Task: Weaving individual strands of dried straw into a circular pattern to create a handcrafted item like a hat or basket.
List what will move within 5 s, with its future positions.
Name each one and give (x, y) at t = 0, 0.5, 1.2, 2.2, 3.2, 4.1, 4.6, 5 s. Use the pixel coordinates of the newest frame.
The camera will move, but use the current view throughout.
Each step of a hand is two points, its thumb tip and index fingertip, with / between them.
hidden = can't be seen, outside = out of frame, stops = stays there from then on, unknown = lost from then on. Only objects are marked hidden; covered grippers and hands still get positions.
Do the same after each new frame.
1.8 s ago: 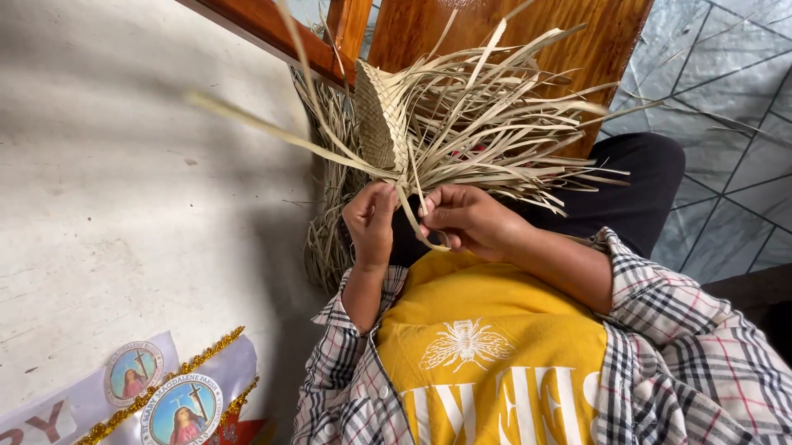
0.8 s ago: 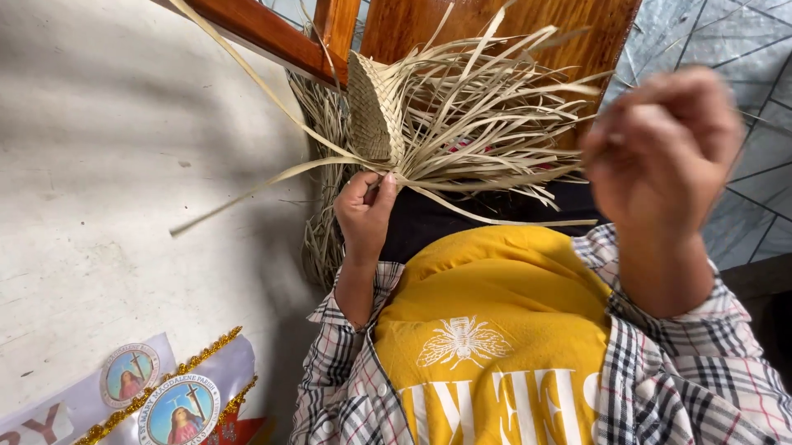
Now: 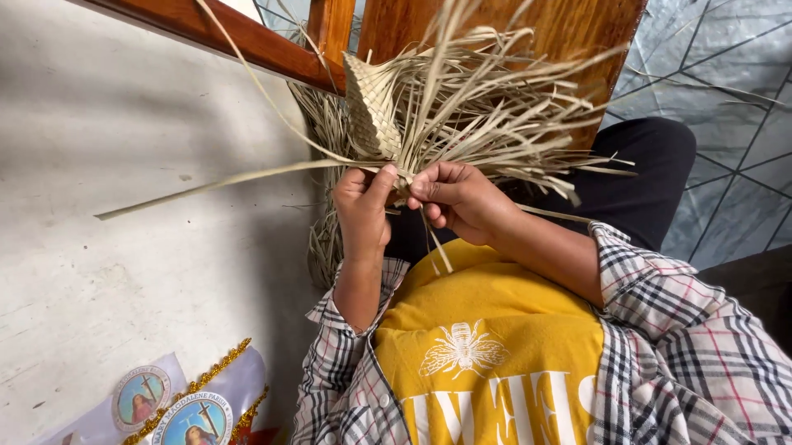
partly woven straw basket with loose strands: (381, 117) (398, 117) (401, 115) (409, 118) (415, 119) (415, 120) (410, 116) (406, 112)
left hand: (395, 166)/(390, 178) (421, 164)/(423, 168) (421, 173)/(427, 181) (443, 170)/(438, 174) (455, 164)/(454, 172) (450, 170)/(453, 182) (441, 167)/(446, 179) (434, 166)/(433, 159)
right hand: (415, 184)/(416, 185) (436, 172)/(441, 184) (439, 171)/(444, 184) (453, 191)/(446, 175) (465, 160)/(474, 172) (464, 158)/(477, 166) (455, 154)/(457, 147) (444, 157)/(447, 147)

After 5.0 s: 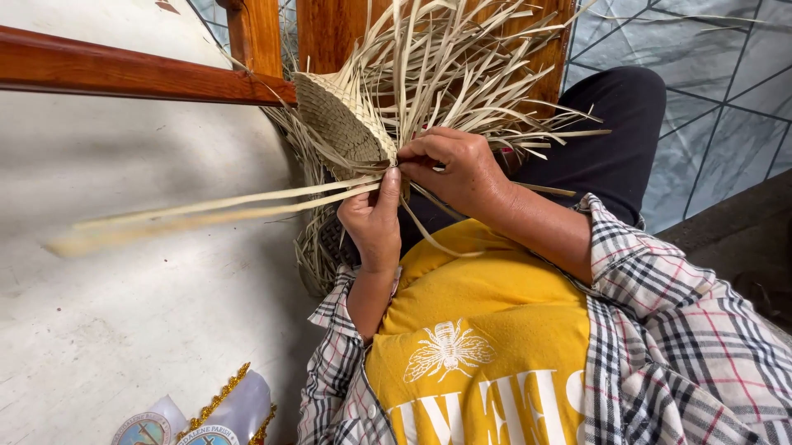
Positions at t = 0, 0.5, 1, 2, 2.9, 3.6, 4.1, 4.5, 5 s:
partly woven straw basket with loose strands: (353, 125) (355, 128) (345, 128) (337, 129) (343, 127) (337, 112) (339, 111) (352, 105) (380, 135)
left hand: (394, 174)/(392, 167) (395, 173)/(392, 170) (369, 182)/(369, 179) (359, 184)/(359, 178) (381, 187)/(364, 175) (362, 175)/(347, 165) (371, 167)/(349, 160) (391, 139)/(376, 145) (431, 144)/(415, 139)
right hand: (402, 165)/(402, 153) (401, 160)/(405, 159) (447, 107)/(442, 106) (424, 141)/(423, 144) (390, 173)/(387, 171) (365, 156)/(371, 157) (372, 178)/(388, 171) (408, 166)/(409, 141) (467, 156)/(462, 155)

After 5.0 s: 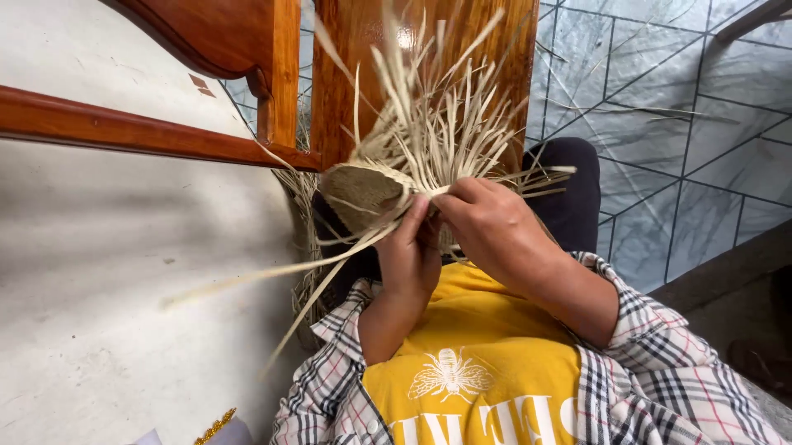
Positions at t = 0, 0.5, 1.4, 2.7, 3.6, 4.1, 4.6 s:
partly woven straw basket with loose strands: (374, 194) (389, 200) (396, 203) (400, 202) (396, 202) stops
left hand: (418, 202)/(405, 198) (431, 201)/(424, 204) (438, 217)/(435, 220) (437, 229)/(435, 231) (427, 228)/(431, 225) (444, 232)/(437, 224) (426, 227)/(423, 226)
right hand: (443, 209)/(439, 208) (454, 199)/(454, 199) (449, 210)/(450, 212) (451, 218)/(453, 223) (450, 192)/(452, 199) (439, 216)/(439, 215) (439, 221)/(435, 221)

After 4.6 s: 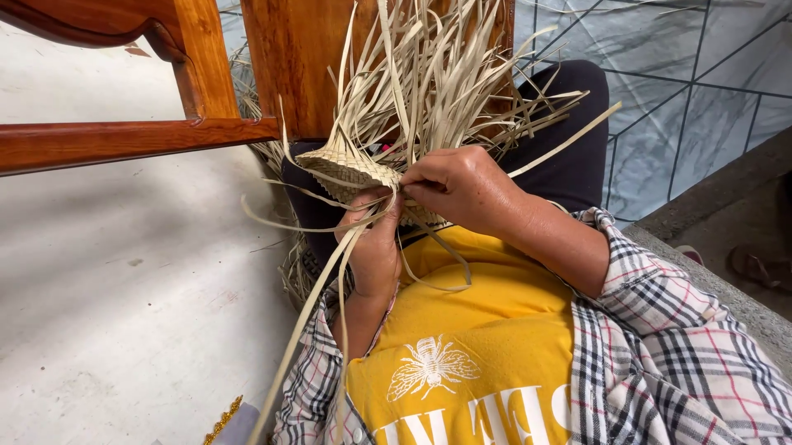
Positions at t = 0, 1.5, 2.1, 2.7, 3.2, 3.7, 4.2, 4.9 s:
partly woven straw basket with loose strands: (353, 171) (350, 172) (327, 188) (319, 180) (318, 184) (306, 171) (310, 172) (307, 178)
left hand: (399, 194)/(394, 193) (391, 208)/(386, 192) (335, 209)/(336, 189) (327, 239)/(325, 222) (335, 238)/(345, 230) (315, 230)/(325, 221) (320, 228)/(320, 230) (324, 230)/(324, 229)
right hand: (413, 187)/(407, 187) (397, 159)/(402, 169) (397, 223)/(401, 210) (378, 201)/(382, 198) (380, 186)/(375, 186) (336, 197)/(335, 193) (377, 169)/(385, 160) (357, 198)/(351, 187)

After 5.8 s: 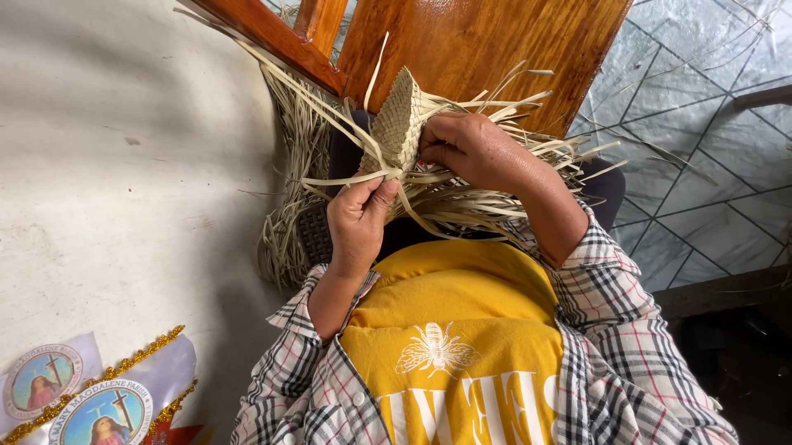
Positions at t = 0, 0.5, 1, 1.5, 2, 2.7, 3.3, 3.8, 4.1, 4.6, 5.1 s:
partly woven straw basket with loose strands: (398, 130) (402, 131) (403, 129) (402, 131) (401, 134) (407, 137) (404, 142) (405, 138) (404, 127) (406, 135) (414, 139)
left hand: (397, 182)/(392, 172) (391, 181)/(385, 188) (392, 175)/(394, 180) (399, 174)/(395, 187) (405, 198)/(399, 204) (398, 185)/(387, 189) (397, 203)/(405, 204) (424, 198)/(417, 207) (423, 194)/(418, 200) (411, 188)/(413, 188) (414, 191)/(417, 195)
right hand: (420, 157)/(431, 155) (421, 171)/(429, 170) (422, 167)/(429, 165) (422, 170)/(429, 167) (428, 165)/(436, 162) (430, 169)/(435, 166) (430, 172)/(435, 172) (430, 164)/(439, 147) (404, 179)/(415, 175) (430, 201)/(436, 208) (455, 223)/(442, 230)

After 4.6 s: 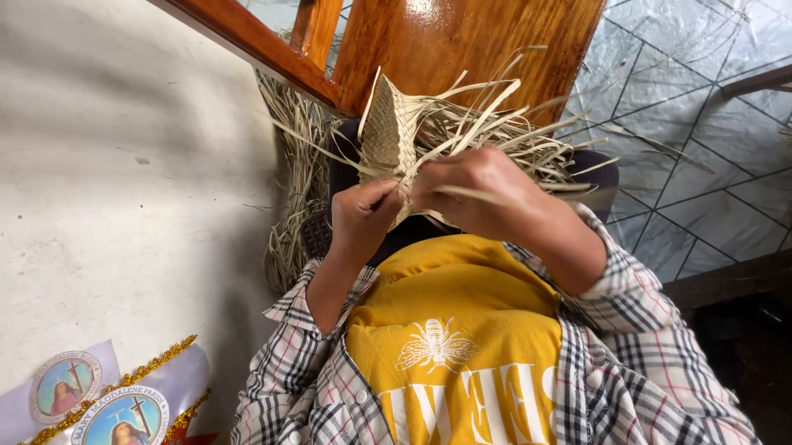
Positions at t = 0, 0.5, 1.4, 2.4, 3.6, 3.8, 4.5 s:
left hand: (400, 190)/(402, 190) (402, 192)/(406, 196) (404, 173)/(400, 199) (410, 180)/(394, 207) (412, 194)/(413, 188) (421, 206)/(421, 192) (408, 192)/(415, 184)
right hand: (416, 199)/(423, 206) (442, 220)/(430, 227) (405, 230)/(404, 225) (418, 202)/(418, 202) (430, 228)/(427, 214) (426, 229)/(428, 215) (424, 221)/(431, 207)

